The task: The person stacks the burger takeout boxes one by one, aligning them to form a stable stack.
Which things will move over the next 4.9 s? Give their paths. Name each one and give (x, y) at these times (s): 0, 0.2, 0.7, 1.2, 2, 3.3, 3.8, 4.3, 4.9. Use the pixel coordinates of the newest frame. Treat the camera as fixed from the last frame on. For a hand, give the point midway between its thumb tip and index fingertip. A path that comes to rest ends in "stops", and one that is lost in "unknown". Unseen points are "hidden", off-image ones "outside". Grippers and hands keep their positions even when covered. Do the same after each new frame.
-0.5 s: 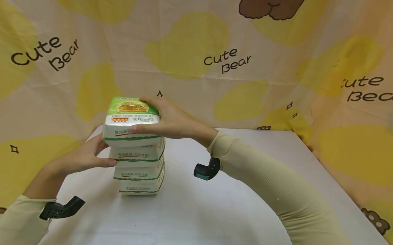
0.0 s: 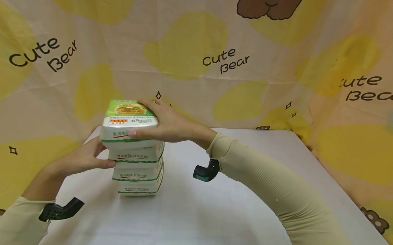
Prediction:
green and white burger box: (129, 124) (128, 124) (127, 124) (129, 124) (135, 125) (138, 126) (136, 121) (136, 124) (126, 125)

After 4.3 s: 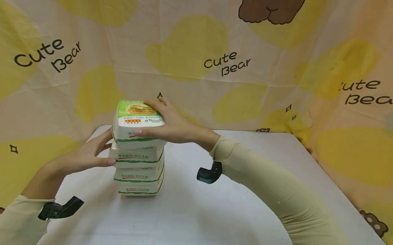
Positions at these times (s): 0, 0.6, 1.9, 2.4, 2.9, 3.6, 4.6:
green and white burger box: (139, 125) (129, 125) stops
left hand: (119, 144) (119, 148) (117, 147) (117, 146) (117, 146) (112, 144) (103, 139)
right hand: (136, 116) (132, 119) (137, 119) (138, 118) (140, 117) (145, 117) (178, 126)

